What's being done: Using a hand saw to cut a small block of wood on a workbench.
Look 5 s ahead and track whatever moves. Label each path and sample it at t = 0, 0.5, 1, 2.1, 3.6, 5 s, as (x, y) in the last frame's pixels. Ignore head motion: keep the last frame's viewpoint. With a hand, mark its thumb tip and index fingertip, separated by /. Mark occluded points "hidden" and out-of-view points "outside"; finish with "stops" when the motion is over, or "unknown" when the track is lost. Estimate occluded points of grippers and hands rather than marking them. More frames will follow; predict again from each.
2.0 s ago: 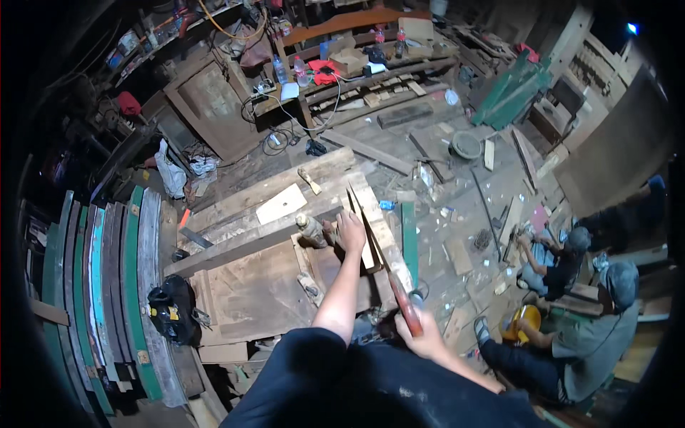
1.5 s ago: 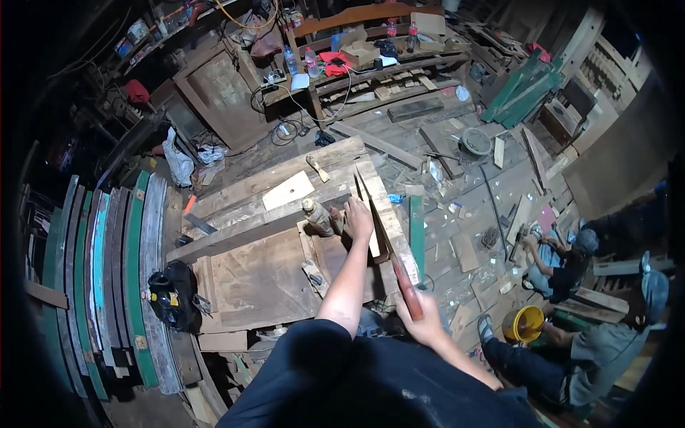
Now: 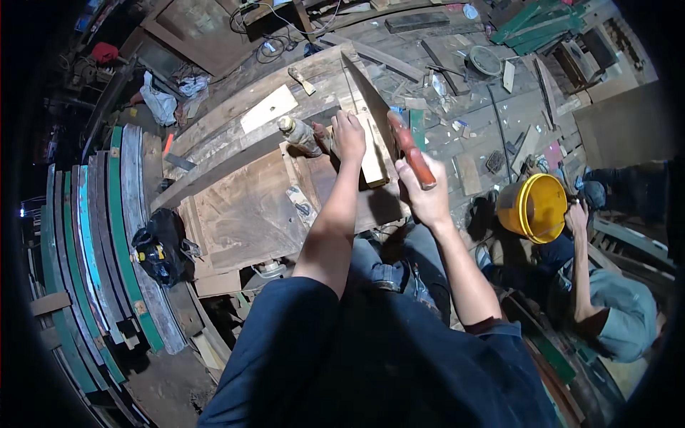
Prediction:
hand saw with red-brown handle: (385, 118) (449, 126) (456, 149) (447, 129) (456, 118) (462, 75)
small pale wooden block: (367, 152) (368, 153) (373, 163) (336, 244) (373, 160) (346, 191)
left hand: (351, 112)/(346, 116) (351, 118)/(350, 119) (376, 173)/(367, 161) (337, 291)/(336, 284) (353, 192)/(358, 188) (313, 191)/(306, 195)
right hand: (399, 164)/(407, 174) (458, 160)/(461, 168) (461, 153)/(463, 161) (454, 122)/(450, 124) (461, 123)/(466, 130) (518, 135)/(527, 134)

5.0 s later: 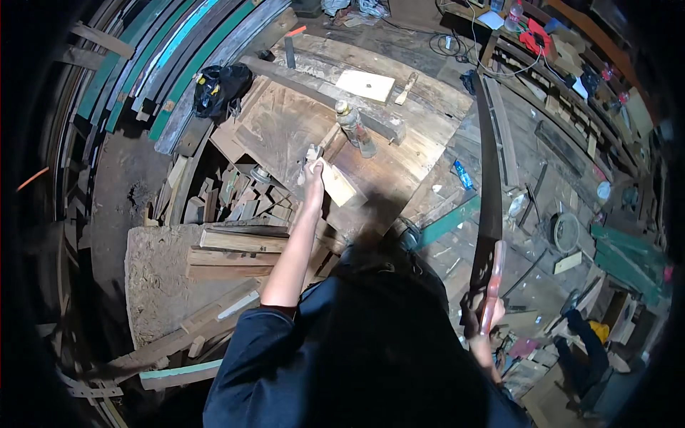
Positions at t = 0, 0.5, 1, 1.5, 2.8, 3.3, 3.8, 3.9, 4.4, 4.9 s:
hand saw with red-brown handle: (490, 209) (364, 198) (356, 193) (357, 195) (344, 182) (358, 205) (381, 232) (355, 196) (387, 228) (381, 229)
right hand: (469, 294)/(477, 302) (419, 281)/(418, 277) (404, 270)/(400, 250) (400, 268)/(399, 265) (384, 252)/(388, 251) (402, 281)/(408, 281) (432, 323)/(435, 320) (395, 272)/(399, 269) (421, 303)/(420, 303) (431, 318)/(435, 319)

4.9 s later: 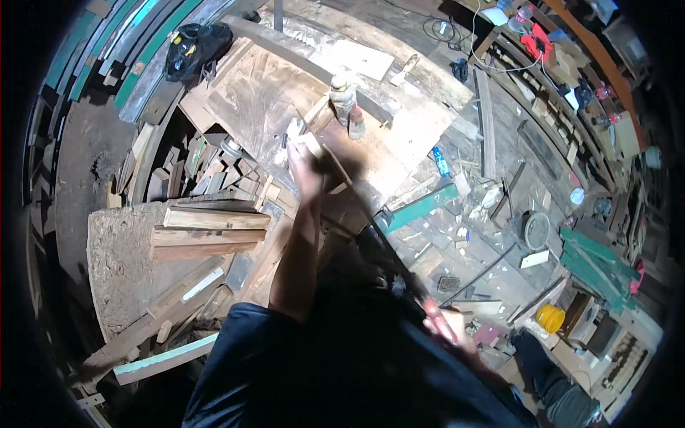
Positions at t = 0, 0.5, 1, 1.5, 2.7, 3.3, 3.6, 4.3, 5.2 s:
hand saw with red-brown handle: (372, 221) (357, 204) (338, 164) (333, 151) (335, 151) (470, 156) (476, 190) (491, 205) (481, 211)
small pale wooden block: (327, 167) (333, 169) (333, 164) (336, 164) (330, 155) (330, 157) (324, 160) (321, 174) (312, 186)
left hand: (303, 139)/(308, 137) (298, 142)/(303, 140) (306, 135)/(311, 136) (311, 134)/(316, 135) (305, 130)/(306, 131) (297, 129)/(299, 126) (289, 131)/(296, 126) (309, 165)/(295, 147) (273, 183)/(283, 160)
right hand: (420, 320)/(424, 320) (393, 288)/(396, 285) (380, 247)/(383, 239) (371, 224)/(376, 223) (380, 222)/(383, 222) (459, 253)/(463, 250) (467, 261)/(464, 265) (477, 264)/(473, 267) (464, 266)/(463, 267)

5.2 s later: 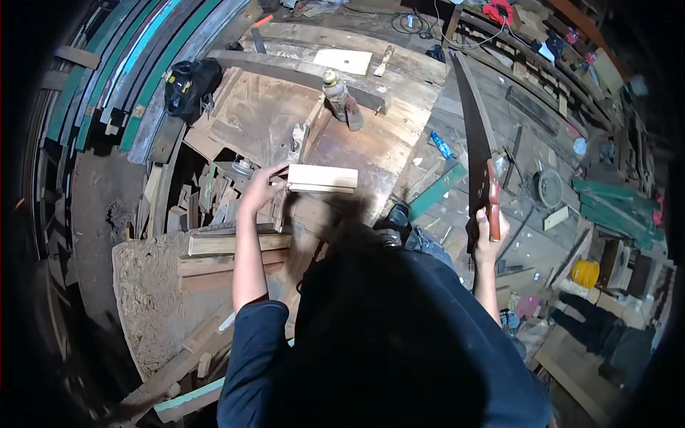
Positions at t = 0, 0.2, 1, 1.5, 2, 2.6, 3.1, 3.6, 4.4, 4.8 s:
hand saw with red-brown handle: (481, 155) (465, 154) (471, 142) (518, 280) (547, 306) (594, 314) (569, 318) (542, 317) (564, 324) (577, 339)
left hand: (286, 185)/(290, 162) (286, 180)/(290, 159) (235, 152)/(232, 130) (143, 136)/(143, 118) (106, 170)/(107, 143) (137, 268)/(124, 240) (124, 255)/(112, 233) (61, 278)/(53, 267) (155, 227)/(134, 208) (126, 264)/(105, 248)
right hand: (481, 210)/(481, 213) (470, 225)/(472, 226) (486, 240)/(478, 240) (481, 313)/(482, 308) (501, 348)/(500, 340) (560, 352)/(557, 349) (530, 352)/(530, 348) (528, 338)/(521, 337) (552, 353)/(556, 343) (553, 349)/(553, 347)

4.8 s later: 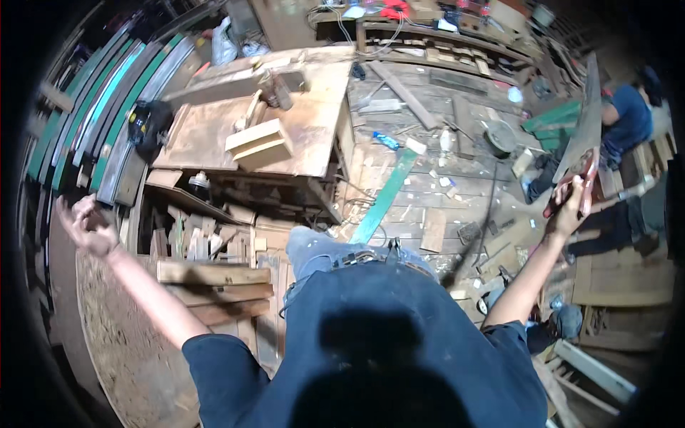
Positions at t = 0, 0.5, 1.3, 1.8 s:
hand saw with red-brown handle: (584, 144) (544, 64) (586, 87) (632, 156)
left hand: (79, 213)/(65, 195) (106, 403)/(92, 394) (100, 269)/(96, 263) (129, 203)/(128, 200)
right hand: (575, 178)/(573, 178) (527, 83)/(528, 84) (597, 140)/(589, 150) (625, 204)/(616, 217)

